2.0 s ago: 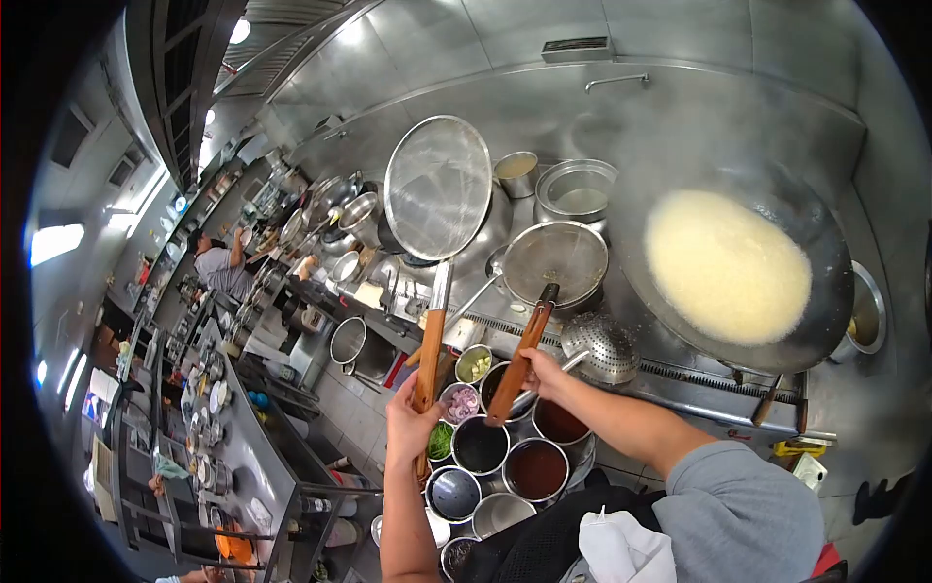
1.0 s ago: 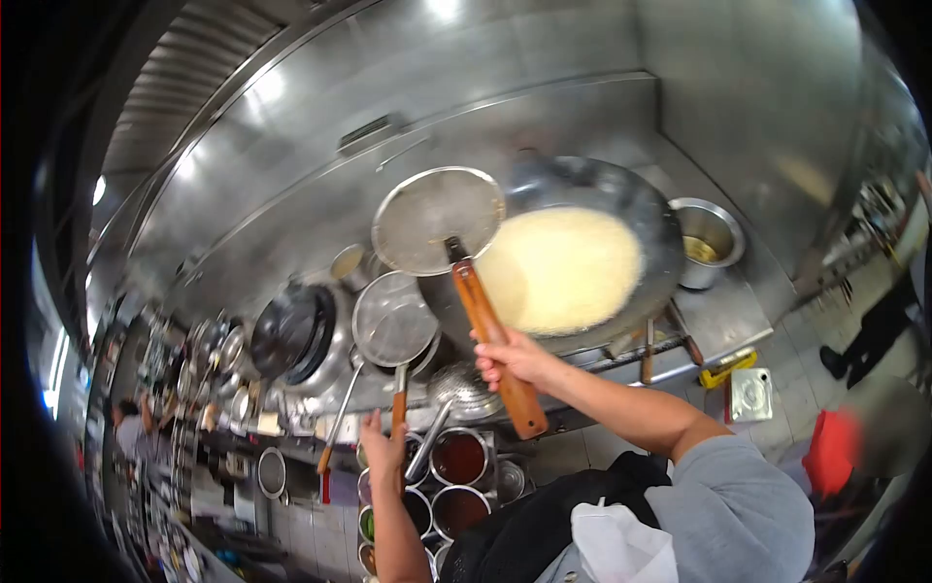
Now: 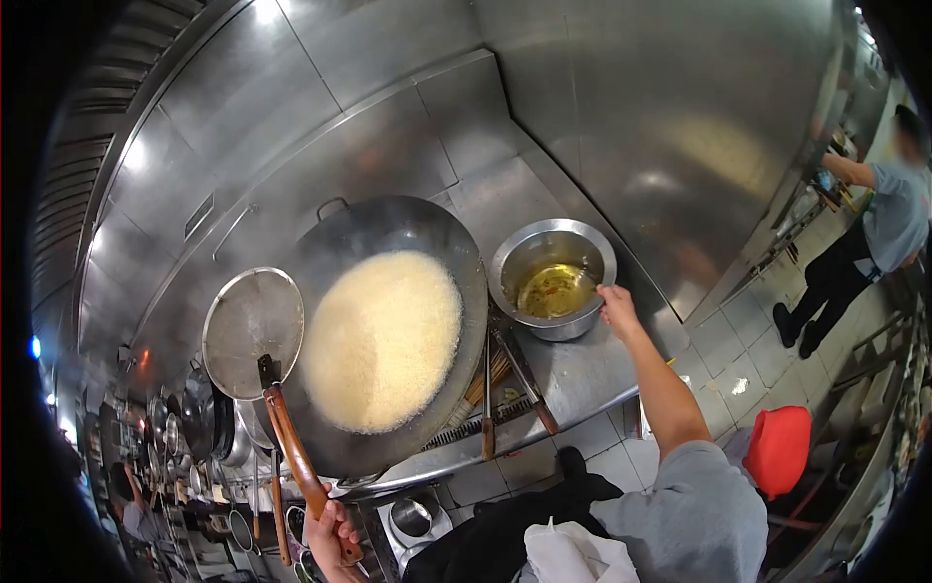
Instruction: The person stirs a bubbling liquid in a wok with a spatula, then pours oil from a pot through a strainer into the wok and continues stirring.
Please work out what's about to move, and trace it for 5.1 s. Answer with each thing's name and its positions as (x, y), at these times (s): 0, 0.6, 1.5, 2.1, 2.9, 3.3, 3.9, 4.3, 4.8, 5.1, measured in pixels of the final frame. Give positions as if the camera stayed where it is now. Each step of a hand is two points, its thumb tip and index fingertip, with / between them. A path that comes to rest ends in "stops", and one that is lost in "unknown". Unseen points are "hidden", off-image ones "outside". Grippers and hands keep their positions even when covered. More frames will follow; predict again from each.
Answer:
fine mesh strainer with black collar and wooden handle: (264, 357) (276, 360) (257, 397) (249, 409) (263, 410) (262, 421) (264, 424) (256, 427) (258, 431) (272, 420)
wide-rimmed steel oil pot: (553, 278) (572, 320) (351, 313) (309, 295) (324, 272) (313, 281) (286, 303) (236, 313) (276, 283) (380, 222)
left hand: (325, 496)/(321, 480) (321, 496)/(323, 479) (297, 506)/(306, 489) (293, 522)/(302, 502) (317, 529)/(326, 509) (322, 535)/(330, 516) (330, 535)/(335, 516) stops
right hand: (596, 282)/(596, 292) (632, 274)/(640, 285) (372, 184)/(385, 208) (300, 214)/(310, 226) (304, 213)/(326, 207) (291, 231)/(310, 223) (264, 282)/(277, 273) (232, 327)/(242, 318) (254, 256)/(275, 248) (430, 153)/(438, 169)

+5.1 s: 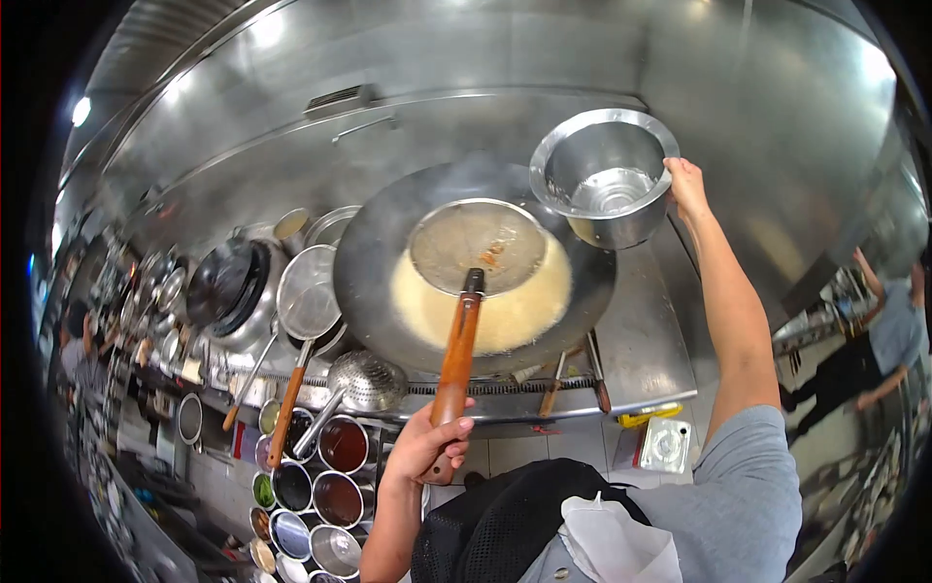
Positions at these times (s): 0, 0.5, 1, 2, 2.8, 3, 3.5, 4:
fine mesh strainer with black collar and wooden handle: (476, 268) (498, 238) (603, 221) (670, 279) (353, 183) (247, 261) (173, 334) (260, 332)
wire skimmer with steel neck and wooden handle: (309, 306) (309, 306) (309, 306) (309, 306) (309, 306) (309, 306) (301, 307) (269, 280)
wide-rimmed steel oil pot: (606, 178) (685, 296) (648, 290) stops
left hand: (471, 418)/(469, 399) (500, 389)/(494, 373) (617, 363)/(600, 352) (638, 396)/(645, 347) (307, 412)/(321, 350) (243, 443)/(247, 397) (200, 467)/(193, 435) (249, 446)/(256, 422)
right hand: (664, 156)/(664, 167) (733, 307)/(725, 311) (669, 308)/(659, 318) (704, 395)/(698, 400) (370, 456)/(375, 464) (285, 410)/(283, 418) (286, 399)/(292, 398) (282, 391)/(284, 389)

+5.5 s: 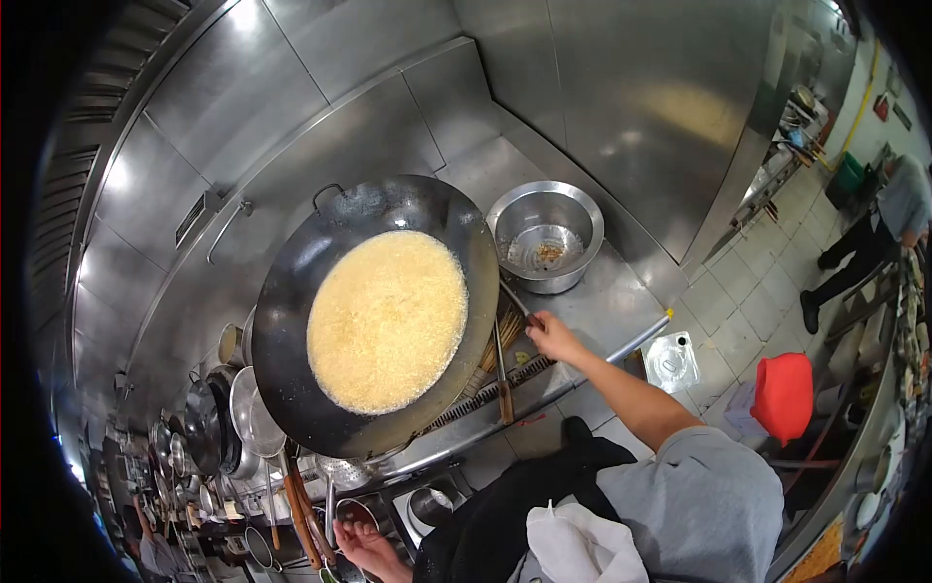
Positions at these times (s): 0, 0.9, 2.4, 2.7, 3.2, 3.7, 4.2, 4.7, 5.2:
long metal wok spatula: (515, 300) (534, 329) (578, 266) (580, 267) (584, 265) (557, 236) (471, 350) (363, 342) (385, 301)
bamboo wok brush: (495, 350) (495, 350) (495, 350) (521, 348) (544, 358) stops
metal ladle with short wooden grip: (502, 372) (502, 372) (502, 372) (502, 372) (502, 346) (511, 384) stops
left hand: (331, 526)/(333, 515) (438, 504)/(443, 500) (551, 370)/(525, 370) (552, 364)/(523, 365) (519, 385)/(506, 381) (559, 385)/(554, 363) (420, 477)/(409, 468) (383, 467)/(373, 456) (376, 448)/(374, 457)
right hand: (526, 324)/(530, 314) (563, 383)/(559, 381) (629, 326)/(621, 322) (628, 325)/(617, 318) (634, 328)/(623, 320) (637, 311)/(622, 294) (552, 320)/(519, 304) (400, 350)/(384, 337) (425, 304)/(411, 294)

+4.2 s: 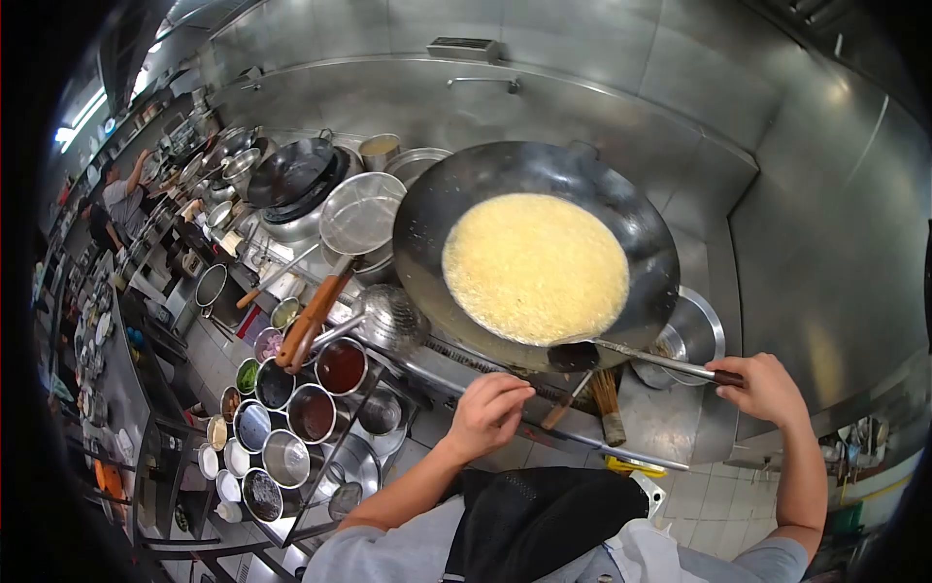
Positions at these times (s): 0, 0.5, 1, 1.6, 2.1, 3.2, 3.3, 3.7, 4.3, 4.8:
long metal wok spatula: (648, 359) (533, 268) (577, 262) (606, 347) (503, 295) (523, 270) (525, 283) (564, 343) (622, 266) (567, 223)
left hand: (518, 401)/(530, 389) (488, 365)/(491, 351) (501, 348)/(490, 352) (504, 348)/(492, 353) (502, 364)/(502, 355) (509, 364)/(506, 358) (509, 364)/(508, 357) (510, 364)/(507, 356) (515, 360)/(501, 360) (515, 354)/(495, 363)
right hand: (723, 389)/(715, 363) (564, 304)/(562, 284) (611, 297)/(607, 281) (673, 389)/(663, 364) (554, 339)/(550, 319) (549, 310)/(551, 297) (556, 326)/(557, 311) (623, 394)/(619, 372) (657, 300)/(654, 281) (597, 254)/(595, 236)

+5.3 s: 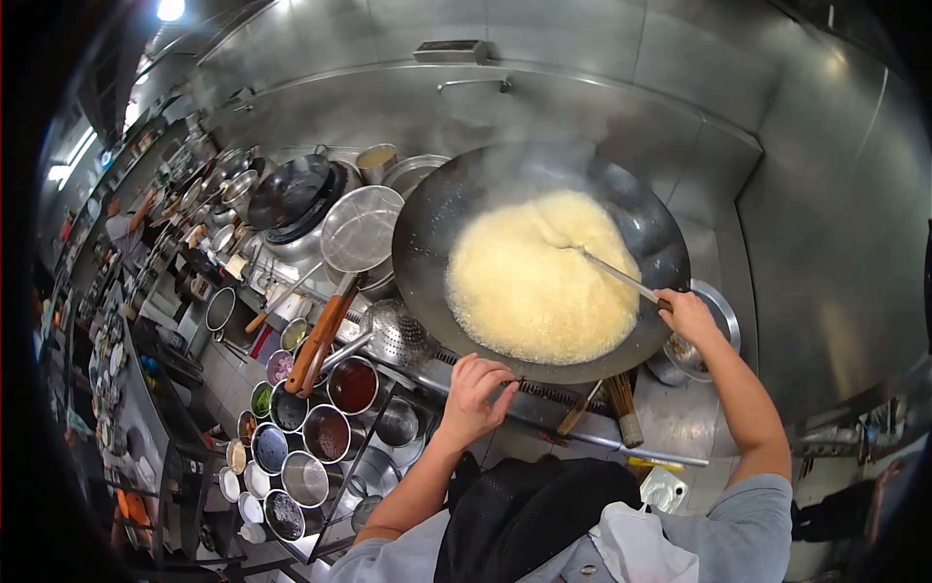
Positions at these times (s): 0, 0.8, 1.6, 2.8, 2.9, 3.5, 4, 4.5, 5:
long metal wok spatula: (615, 273) (581, 359) (502, 226) (632, 362) (648, 350) (614, 262) (666, 310) (679, 347) (570, 281)
left hand: (515, 384)/(511, 378) (493, 402)/(501, 388) (499, 400)/(512, 374) (497, 419)/(498, 410) (503, 426)/(506, 418) (562, 448)/(565, 440) (588, 433)/(593, 421) (525, 392)/(527, 379) (515, 394)/(523, 374)
right hand: (664, 310)/(658, 290) (656, 399)/(646, 374) (521, 262)/(526, 247) (688, 409)/(681, 381) (694, 394)/(690, 367) (642, 286)/(634, 275) (698, 334)/(693, 323) (731, 371)/(724, 351) (601, 305)/(599, 291)

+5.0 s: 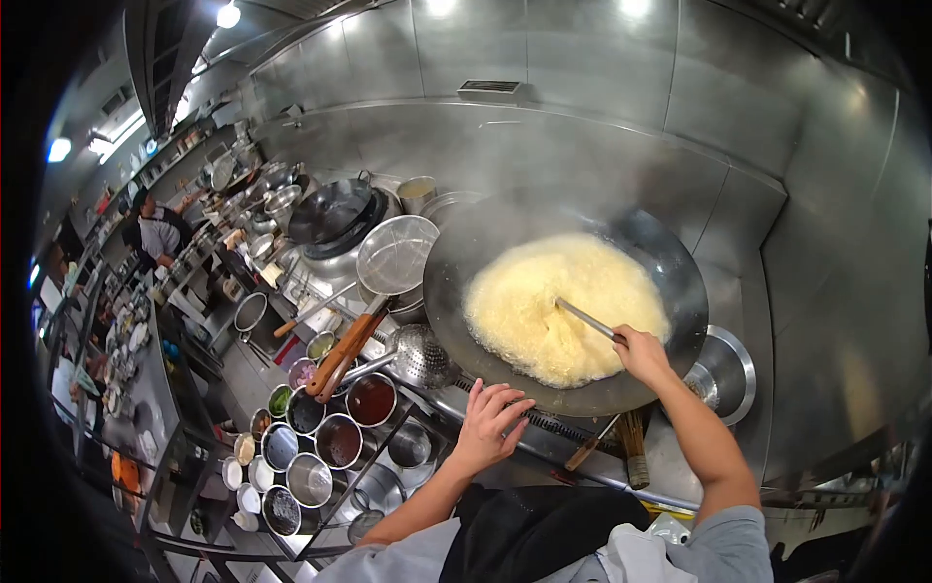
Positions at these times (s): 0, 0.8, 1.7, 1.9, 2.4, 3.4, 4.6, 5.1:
long metal wok spatula: (588, 319) (587, 362) (648, 334) (628, 302) (630, 299) (567, 368) (583, 373) (632, 379)
left hand: (523, 420)/(531, 400) (507, 431)/(515, 425) (480, 430)/(475, 418) (506, 426)/(503, 390) (523, 425)/(511, 384) (513, 437)/(511, 389) stops
right hand: (616, 344)/(615, 331) (616, 404)/(621, 387) (680, 363)/(682, 345) (658, 328)/(658, 312) (662, 319)/(661, 307) (619, 403)/(619, 382) (621, 410)/(624, 388) (672, 413)/(672, 391)

